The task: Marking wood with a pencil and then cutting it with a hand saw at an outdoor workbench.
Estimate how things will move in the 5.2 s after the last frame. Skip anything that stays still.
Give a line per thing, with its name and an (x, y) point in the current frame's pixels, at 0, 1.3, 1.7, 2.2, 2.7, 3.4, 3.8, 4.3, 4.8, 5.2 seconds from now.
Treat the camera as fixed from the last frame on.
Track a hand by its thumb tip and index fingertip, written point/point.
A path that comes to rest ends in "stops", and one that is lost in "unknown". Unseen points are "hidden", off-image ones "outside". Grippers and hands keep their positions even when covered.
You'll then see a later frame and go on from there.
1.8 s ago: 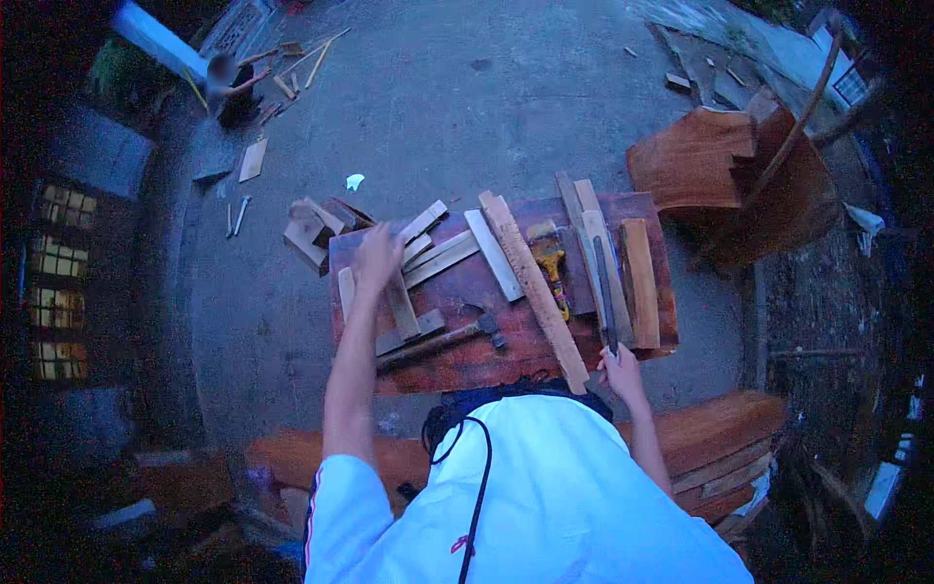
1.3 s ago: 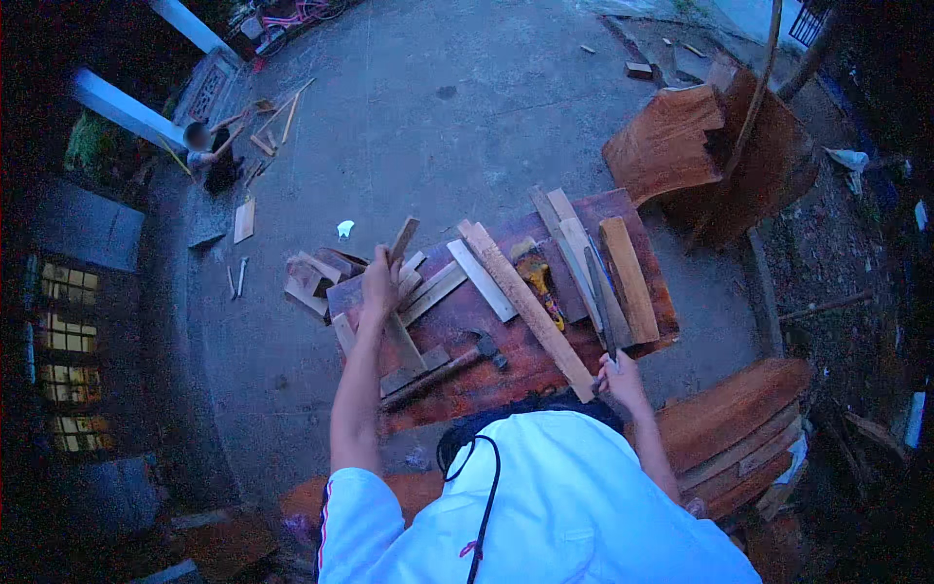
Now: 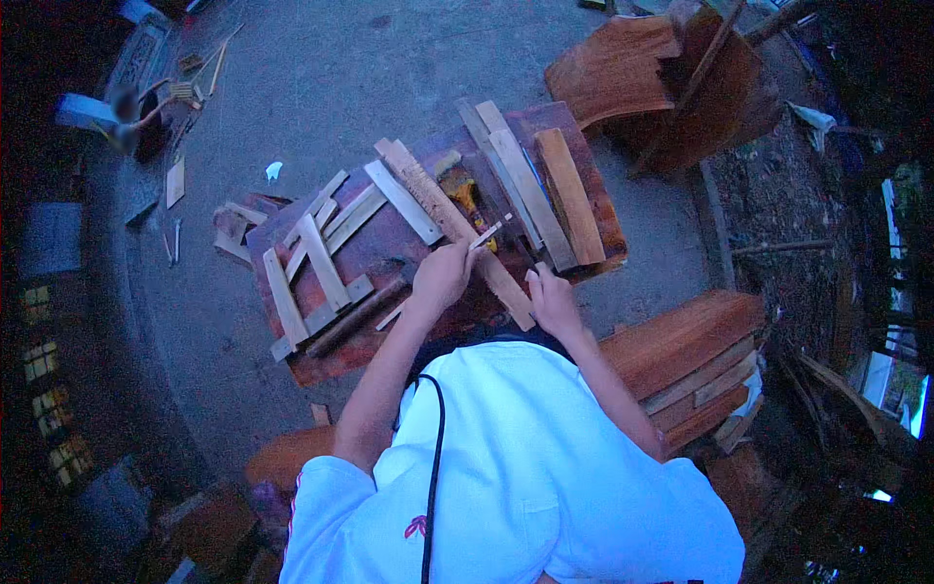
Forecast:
hand saw: (522, 244) (506, 255) (514, 263) (514, 258) (523, 273) (479, 250) (489, 260) (497, 264) (494, 268) (481, 252)
thin pale wooden slat: (473, 245) (467, 262) (472, 263) (478, 265) (481, 275) (450, 264) (448, 264) (447, 263) (450, 271) (461, 280)
left hand: (477, 250)/(463, 258) (472, 266)/(457, 273) (474, 270)/(462, 269) (480, 273)/(469, 273) (486, 282)/(474, 278) (456, 273)/(445, 275) (455, 271)/(443, 280) (451, 268)/(439, 276) (451, 274)/(441, 281) (464, 284)/(453, 288)
right hand: (531, 275)/(534, 274) (527, 289)/(533, 290) (536, 295)/(542, 296) (536, 292)/(540, 289) (547, 310)/(551, 306) (523, 288)/(531, 288) (523, 298)/(532, 298) (535, 302)/(540, 302) (527, 301)/(534, 305) (513, 286)/(524, 286)

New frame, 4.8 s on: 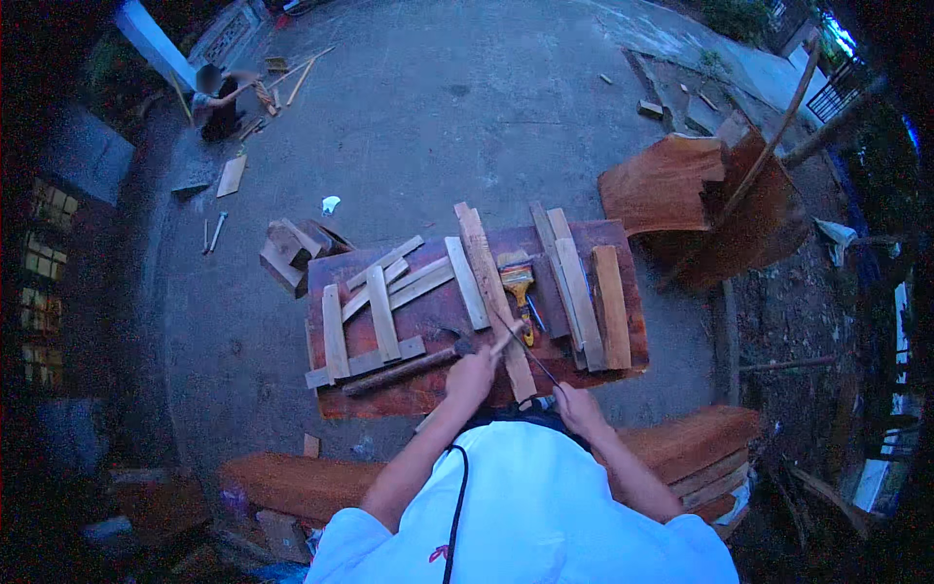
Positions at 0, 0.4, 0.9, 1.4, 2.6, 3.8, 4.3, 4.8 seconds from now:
hand saw: (533, 358) (524, 341) (518, 345) (523, 347) (525, 350) (524, 348) stops
right hand: (555, 392)/(560, 396) (547, 376)/(554, 378) (549, 382)/(553, 382) (550, 385)/(554, 384) (554, 388)/(558, 389) (553, 381)/(560, 383) (544, 381)/(550, 382) (546, 383)/(552, 383)

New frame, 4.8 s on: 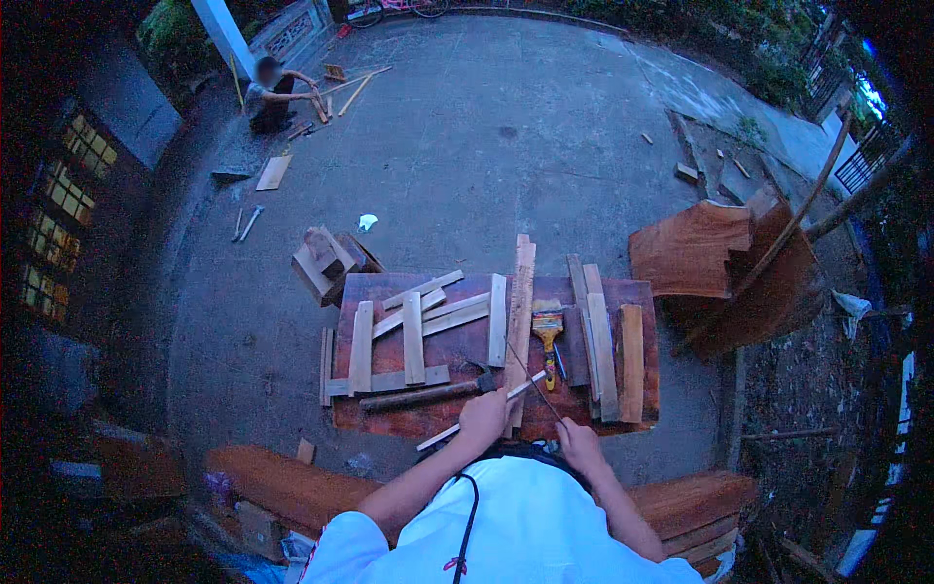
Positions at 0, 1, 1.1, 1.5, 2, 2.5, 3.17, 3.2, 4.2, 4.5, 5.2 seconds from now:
hand saw: (537, 387) (532, 397) (528, 389) (524, 387) (519, 379) (520, 384) (536, 408) (536, 410) (536, 399) (541, 404) (543, 405)
thin pale wooden slat: (506, 396) (493, 393) (492, 393) (492, 390) (492, 389) (484, 386) (490, 391) (491, 396) (493, 398) (493, 401) (502, 405)
left hand: (514, 403)/(502, 399) (497, 401)/(484, 408) (496, 399)/(482, 407) (494, 396)/(482, 405) (496, 395)/(483, 405) (487, 389)/(472, 392) (488, 399)/(478, 401) (488, 401)/(479, 403) (502, 399)/(484, 401) (505, 402)/(485, 404) (513, 407)/(493, 406)
right hand: (558, 427)/(563, 428) (550, 422)/(553, 421) (548, 421)/(552, 420) (545, 420)/(547, 419) (540, 416)/(542, 423) (541, 413)/(546, 417) (557, 429)/(560, 429) stops

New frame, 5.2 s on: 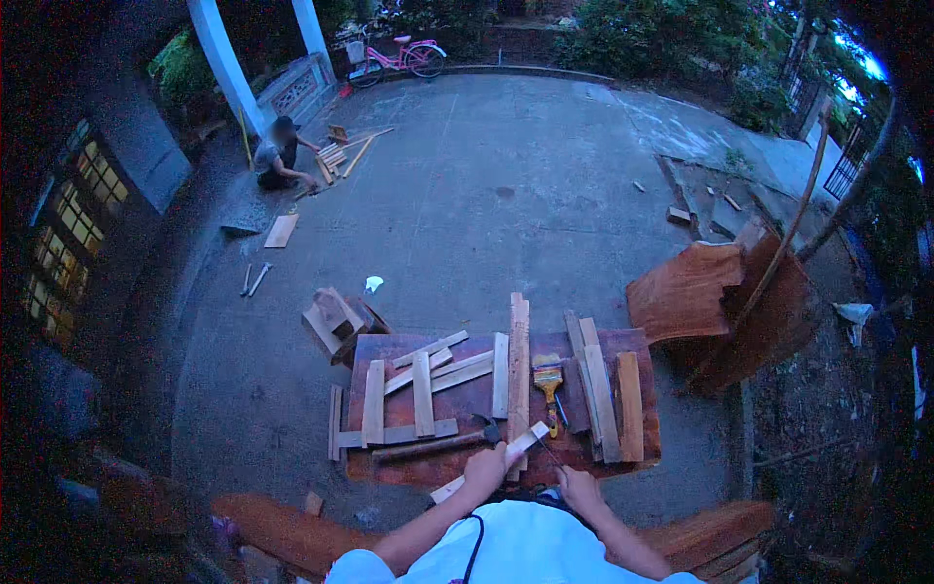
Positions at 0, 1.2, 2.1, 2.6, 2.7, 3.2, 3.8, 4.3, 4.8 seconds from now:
hand saw: (549, 453) (553, 459) (558, 456) (568, 460) (574, 465) (582, 476) (585, 473) (567, 458) (574, 461)
thin pale wooden slat: (509, 454) (503, 444) (497, 441) (512, 439) (516, 435) (532, 444) (538, 471) (537, 474) (532, 490)
left hand: (519, 455)/(501, 455) (509, 449)/(490, 452) (503, 446)/(485, 450) (519, 445)/(506, 447) (521, 443)/(510, 447) (537, 448)/(535, 448) (540, 476)/(531, 475) (541, 478)/(537, 474) (559, 468)/(555, 465)
right hand: (561, 476)/(564, 478) (572, 484)/(576, 487) (582, 482)/(585, 482) (591, 493)/(593, 491) (592, 493)/(594, 490) (601, 506)/(600, 508) (600, 504)/(600, 506) (593, 490)/(594, 491) (596, 495)/(598, 497)

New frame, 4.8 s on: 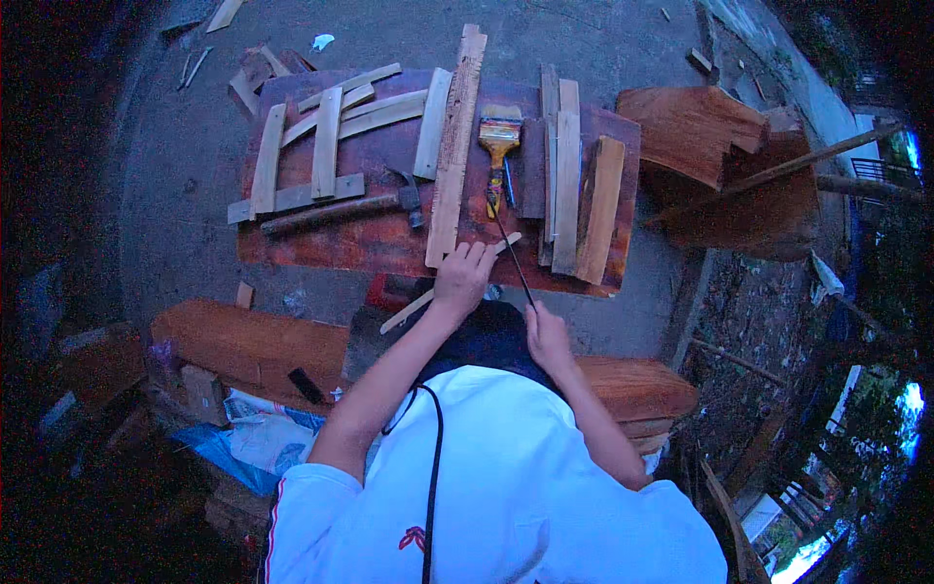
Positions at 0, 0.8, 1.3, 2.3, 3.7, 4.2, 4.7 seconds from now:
hand saw: (512, 255) (514, 257) (508, 244) (518, 278) (526, 270) (524, 267) (535, 291)
left hand: (490, 260)/(487, 255) (489, 251)/(484, 250) (490, 245)/(483, 245) (501, 301)/(492, 259) (496, 269)/(501, 259) stops
right hand: (530, 309)/(532, 312) (532, 307)/(534, 307) (532, 302)/(532, 304) (537, 323)/(539, 323) (541, 325)/(540, 327) (540, 328)/(541, 326) (547, 334)/(547, 339)

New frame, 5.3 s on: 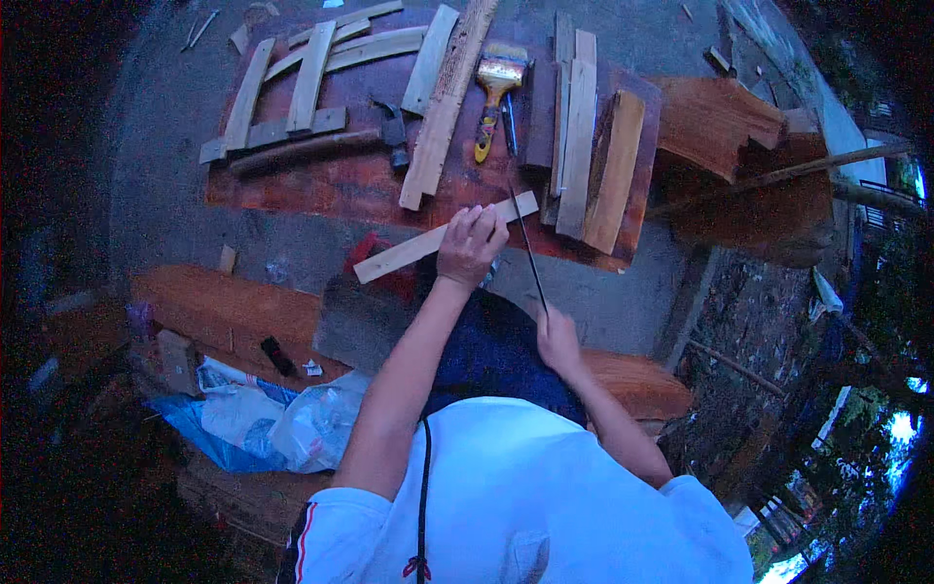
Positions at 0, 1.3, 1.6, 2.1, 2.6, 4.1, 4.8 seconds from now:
hand saw: (530, 253) (532, 259) (530, 262) (524, 226) (523, 248) (513, 182) (516, 232)
right hand: (540, 307)/(539, 311) (540, 309)/(541, 316) (537, 315)/(537, 317) (535, 292)/(533, 293) (534, 298)/(532, 302) (521, 255)/(513, 259) (532, 299)/(529, 293)

